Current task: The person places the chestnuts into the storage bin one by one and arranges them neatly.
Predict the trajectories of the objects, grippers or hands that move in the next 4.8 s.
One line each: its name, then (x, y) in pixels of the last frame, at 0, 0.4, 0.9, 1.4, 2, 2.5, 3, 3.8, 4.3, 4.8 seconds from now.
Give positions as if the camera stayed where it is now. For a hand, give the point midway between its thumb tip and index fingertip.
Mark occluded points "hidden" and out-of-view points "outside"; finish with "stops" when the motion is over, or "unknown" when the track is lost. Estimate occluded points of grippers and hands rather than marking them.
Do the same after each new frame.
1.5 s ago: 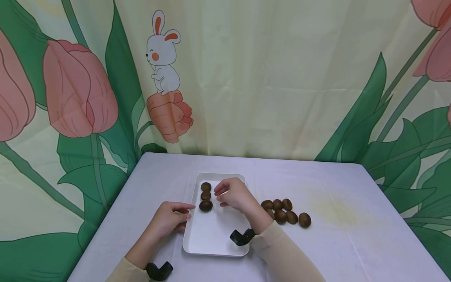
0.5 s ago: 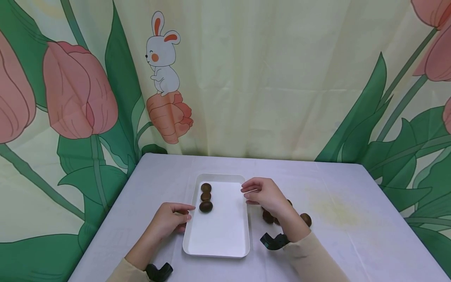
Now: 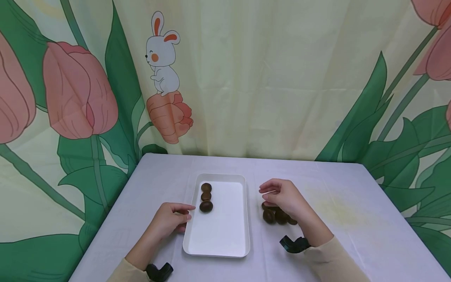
brown chestnut: (305, 221) (305, 221) (305, 221) (305, 221) (306, 223) (307, 226) (301, 219) (270, 211) (248, 205) (230, 204)
right hand: (264, 194) (277, 197) (293, 203) (306, 210) (307, 217) (308, 221) (304, 216) (273, 209) (251, 203) (234, 201)

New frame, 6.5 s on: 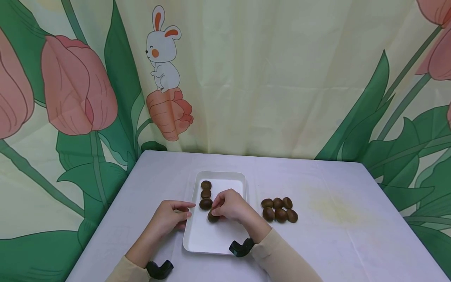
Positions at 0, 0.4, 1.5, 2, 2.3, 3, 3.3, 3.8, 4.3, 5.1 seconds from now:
right hand: (215, 214) (215, 214) (213, 216) (212, 217) (214, 215) (220, 209) (227, 206) (245, 202) (265, 199) (293, 198)

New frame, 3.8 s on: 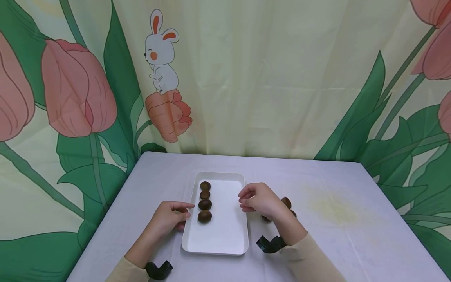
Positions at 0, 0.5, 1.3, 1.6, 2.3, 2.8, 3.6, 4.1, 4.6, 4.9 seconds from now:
brown chestnut: (286, 203) (286, 203) (286, 203) (286, 203) (287, 202) (287, 201) (270, 199) (250, 204) (233, 212) (224, 217)
right hand: (243, 202) (263, 199) (291, 197) (292, 198) (288, 202) (288, 200) (272, 197) (253, 203) (236, 211) (227, 216)

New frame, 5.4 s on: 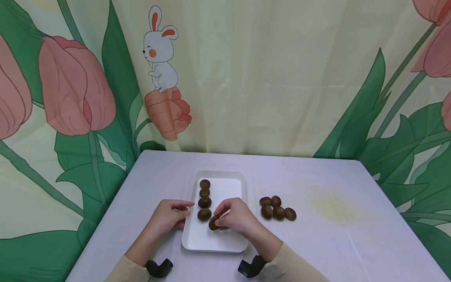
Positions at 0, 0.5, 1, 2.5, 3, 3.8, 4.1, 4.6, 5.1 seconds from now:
brown chestnut: (214, 223) (209, 228) (206, 229) (202, 229) stops
right hand: (217, 223) (212, 228) (212, 230) (224, 216) (237, 208) (261, 203) (271, 202) (288, 203) (296, 205)

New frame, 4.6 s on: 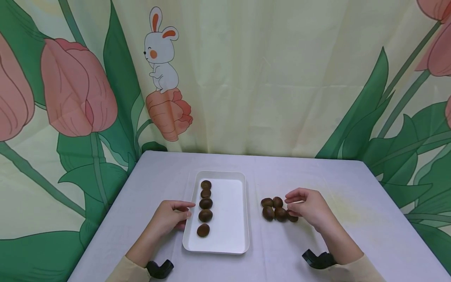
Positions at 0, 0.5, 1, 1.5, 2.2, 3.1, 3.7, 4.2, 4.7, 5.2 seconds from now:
brown chestnut: (292, 217) (292, 217) (292, 215) (292, 216) (291, 213) (292, 206) (280, 198) (268, 189) (251, 181) (237, 178)
right hand: (290, 204) (298, 206) (295, 211) (294, 213) (294, 212) (294, 205) (283, 198) (270, 188) (253, 179) (238, 177)

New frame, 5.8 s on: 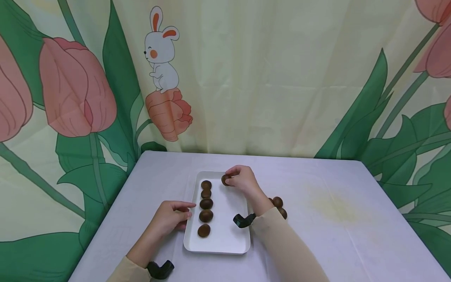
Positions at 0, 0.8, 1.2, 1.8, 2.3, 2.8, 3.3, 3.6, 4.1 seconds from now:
right hand: (228, 179) (227, 183) (227, 183) (228, 183) (229, 180) (234, 181) (245, 181) (253, 184) (266, 188)

